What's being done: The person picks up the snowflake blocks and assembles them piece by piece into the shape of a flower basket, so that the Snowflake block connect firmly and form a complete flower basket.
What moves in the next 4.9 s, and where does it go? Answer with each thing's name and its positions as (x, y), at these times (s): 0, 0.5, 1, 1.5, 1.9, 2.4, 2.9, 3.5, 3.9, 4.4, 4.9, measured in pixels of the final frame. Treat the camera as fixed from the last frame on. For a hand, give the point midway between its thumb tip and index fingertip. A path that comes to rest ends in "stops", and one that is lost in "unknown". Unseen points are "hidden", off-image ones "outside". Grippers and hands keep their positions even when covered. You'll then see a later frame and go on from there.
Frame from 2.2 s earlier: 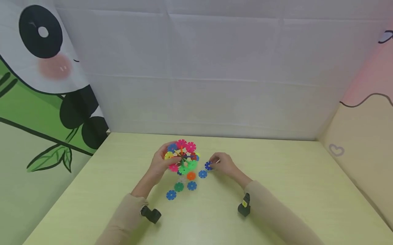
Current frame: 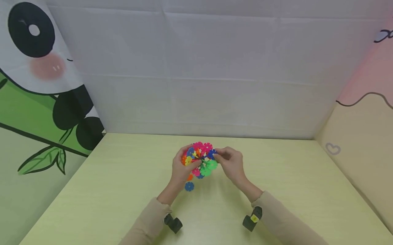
multicolored snowflake block basket: (199, 159) (200, 158) (205, 160) (208, 160) (215, 161) (232, 158) (244, 164) stops
dark blue snowflake block: (212, 154) (213, 154) (218, 156) (223, 157) (227, 157) (243, 155) (254, 160) stops
left hand: (192, 152) (193, 151) (194, 156) (199, 156) (204, 156) (220, 154) (232, 159) (225, 159) (202, 160) (176, 180) (165, 197)
right hand: (208, 153) (209, 153) (208, 157) (212, 157) (218, 157) (233, 153) (243, 158) (249, 155) (242, 151) (215, 167) (193, 177)

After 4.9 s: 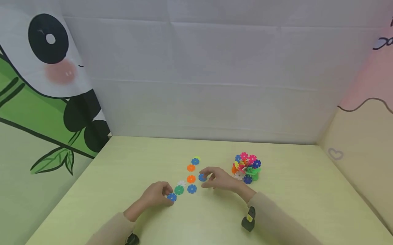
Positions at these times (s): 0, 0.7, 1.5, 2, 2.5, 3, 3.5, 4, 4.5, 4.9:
blue snowflake block: (172, 197) (175, 191) (190, 184) (196, 184) (198, 184) (197, 183) (193, 186) (196, 187) (197, 188) (200, 189)
blue snowflake block: (192, 189) (191, 189) (199, 182) (204, 179) (204, 181) (200, 180) (195, 180) (198, 179) (200, 180) (203, 182)
blue snowflake block: (202, 178) (202, 178) (202, 178) (202, 178) (202, 178) (202, 178) (201, 176) (205, 169) (205, 173) (206, 175)
left hand: (168, 198) (169, 191) (184, 182) (191, 180) (193, 180) (190, 179) (185, 184) (189, 185) (190, 186) (192, 188)
right hand: (196, 179) (186, 189) (194, 181) (201, 178) (201, 181) (200, 171) (195, 177) (199, 168) (198, 171) (200, 173)

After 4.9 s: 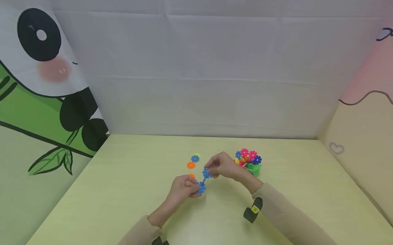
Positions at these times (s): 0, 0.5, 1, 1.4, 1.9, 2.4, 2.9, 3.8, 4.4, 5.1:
blue snowflake block: (201, 188) (201, 187) (201, 186) (202, 183) (179, 177) (172, 185) (182, 187) (194, 190) stops
blue snowflake block: (204, 180) (205, 180) (204, 179) (205, 176) (181, 170) (175, 178) (185, 181) (197, 182) stops
blue snowflake block: (207, 173) (208, 173) (208, 172) (209, 170) (184, 163) (178, 171) (189, 174) (201, 175) (202, 176) (204, 177)
orange snowflake block: (192, 176) (192, 176) (192, 176) (192, 176) (192, 176) (190, 177) (199, 178) (209, 175) stops
left hand: (193, 186) (195, 185) (194, 184) (195, 181) (172, 175) (165, 183) (175, 186) (187, 187) stops
right hand: (200, 171) (202, 170) (201, 169) (202, 168) (190, 167) (184, 178) (194, 175) (204, 173) stops

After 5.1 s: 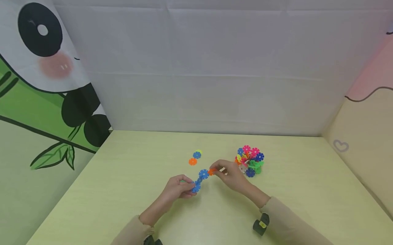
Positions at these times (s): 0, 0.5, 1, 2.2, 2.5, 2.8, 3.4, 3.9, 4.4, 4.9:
blue snowflake block: (196, 187) (200, 188) (199, 188) (184, 184) (169, 181) (163, 183) (178, 189) (191, 191) stops
blue snowflake block: (200, 180) (202, 180) (202, 180) (186, 177) (170, 173) (164, 175) (180, 181) (194, 183) stops
blue snowflake block: (204, 174) (205, 173) (205, 173) (188, 169) (172, 166) (166, 168) (183, 174) (197, 175) (198, 178) (199, 178)
orange snowflake block: (212, 171) (211, 170) (210, 169) (193, 163) (177, 161) (171, 163) (188, 168) (203, 170) (204, 173) (206, 173)
green snowflake block: (182, 182) (182, 182) (182, 182) (182, 182) (182, 182) (180, 183) (198, 173) (211, 166) (211, 169) (212, 169)
left hand: (189, 184) (195, 172) (199, 168) (183, 166) (167, 163) (161, 165) (177, 170) (191, 171) (192, 172) (194, 173)
right hand: (206, 171) (206, 169) (206, 168) (197, 167) (182, 174) (174, 180) (192, 172) (205, 163) (205, 165) (205, 166)

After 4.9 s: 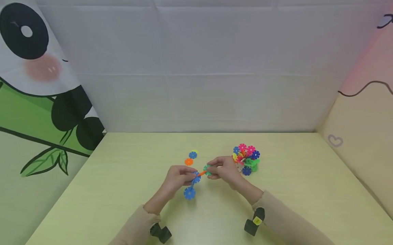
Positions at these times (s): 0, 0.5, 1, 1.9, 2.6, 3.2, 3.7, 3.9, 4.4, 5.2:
blue snowflake block: (190, 193) (174, 191) (156, 184) (168, 189) (182, 193) (183, 192) (188, 198) (190, 199) (175, 193) (164, 194)
blue snowflake block: (193, 185) (177, 183) (159, 176) (171, 181) (183, 185) (185, 184) (188, 188) (190, 190) (174, 185) (164, 185)
blue snowflake block: (196, 178) (179, 176) (161, 169) (173, 174) (185, 177) (186, 176) (188, 180) (190, 181) (174, 178) (163, 178)
orange snowflake block: (202, 174) (184, 171) (167, 164) (179, 168) (190, 169) (191, 170) (193, 172) (194, 173) (178, 170) (168, 170)
green snowflake block: (208, 170) (191, 167) (173, 159) (185, 163) (195, 164) (197, 166) (198, 167) (200, 167) (184, 164) (172, 165)
white snowflake block: hidden hidden (178, 179) (198, 164) (205, 163) (205, 164) (205, 166) (206, 165) (191, 162) (180, 163)
left hand: (190, 174) (174, 172) (156, 165) (167, 170) (180, 173) (182, 170) (191, 165) (193, 166) (176, 163) (165, 164)
right hand: (201, 167) (192, 165) (173, 178) (189, 165) (197, 162) (197, 163) (198, 166) (200, 166) (192, 159) (186, 155)

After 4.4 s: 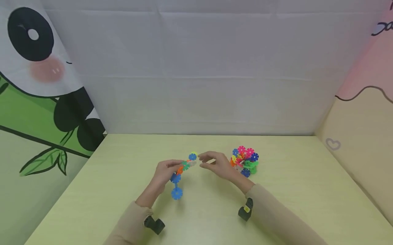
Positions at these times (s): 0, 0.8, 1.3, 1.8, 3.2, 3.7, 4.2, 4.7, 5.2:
blue snowflake block: (177, 193) (167, 194) (174, 197) (185, 201) (186, 199) (184, 197) (182, 190) (184, 188) (177, 186)
blue snowflake block: (176, 186) (166, 186) (174, 189) (185, 193) (186, 191) (185, 189) (185, 183) (186, 181) (179, 178)
blue snowflake block: (176, 178) (165, 178) (174, 182) (184, 185) (185, 184) (186, 181) (188, 177) (189, 175) (182, 171)
orange snowflake block: (180, 171) (170, 171) (178, 174) (188, 177) (190, 175) (190, 174) (195, 172) hidden hidden
green snowflake block: (185, 165) (174, 166) (184, 168) (194, 173) (195, 171) (197, 170) (201, 169) (201, 166) (195, 164)
white snowflake block: (192, 163) (182, 164) (191, 166) (202, 171) (203, 169) (204, 170) (208, 172) (208, 168) (201, 167)
blue snowflake block: (193, 157) (194, 156) (201, 162) (210, 169) (210, 167) (211, 169) (214, 174) (214, 170) (207, 169)
left hand: (178, 164) (167, 165) (176, 167) (186, 171) (188, 169) (190, 167) (195, 166) (193, 162) (187, 164)
right hand: (194, 161) (187, 156) (196, 160) (205, 167) (207, 165) (208, 167) (209, 173) (210, 169) (204, 168)

